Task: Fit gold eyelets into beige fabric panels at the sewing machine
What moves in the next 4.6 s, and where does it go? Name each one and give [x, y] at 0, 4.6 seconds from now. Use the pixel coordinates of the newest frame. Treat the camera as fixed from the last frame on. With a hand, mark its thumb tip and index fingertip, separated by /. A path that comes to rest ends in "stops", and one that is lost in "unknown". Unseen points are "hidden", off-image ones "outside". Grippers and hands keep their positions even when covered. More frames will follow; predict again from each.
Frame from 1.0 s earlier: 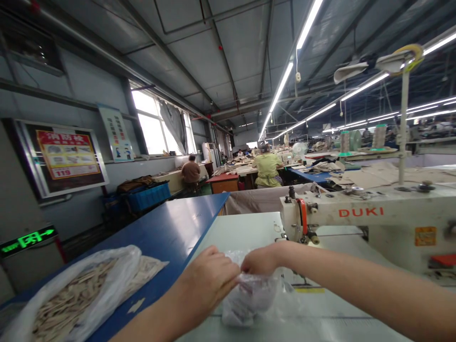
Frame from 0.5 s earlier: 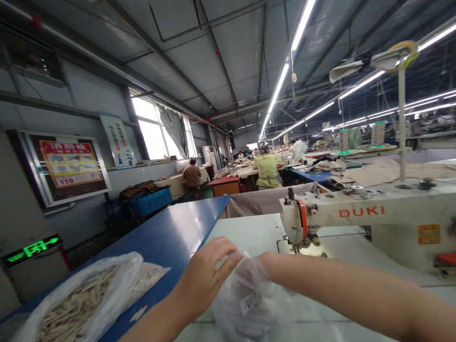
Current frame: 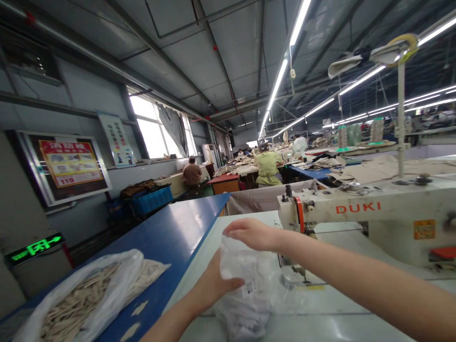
small clear plastic bag of labels: [247, 290] [187, 209]
large CARPISA plastic bag of beige fabric strips: [89, 298] [161, 278]
left hand: [245, 278]/[238, 243] [117, 214]/[114, 208]
right hand: [230, 236]/[223, 240] [220, 208]/[227, 202]

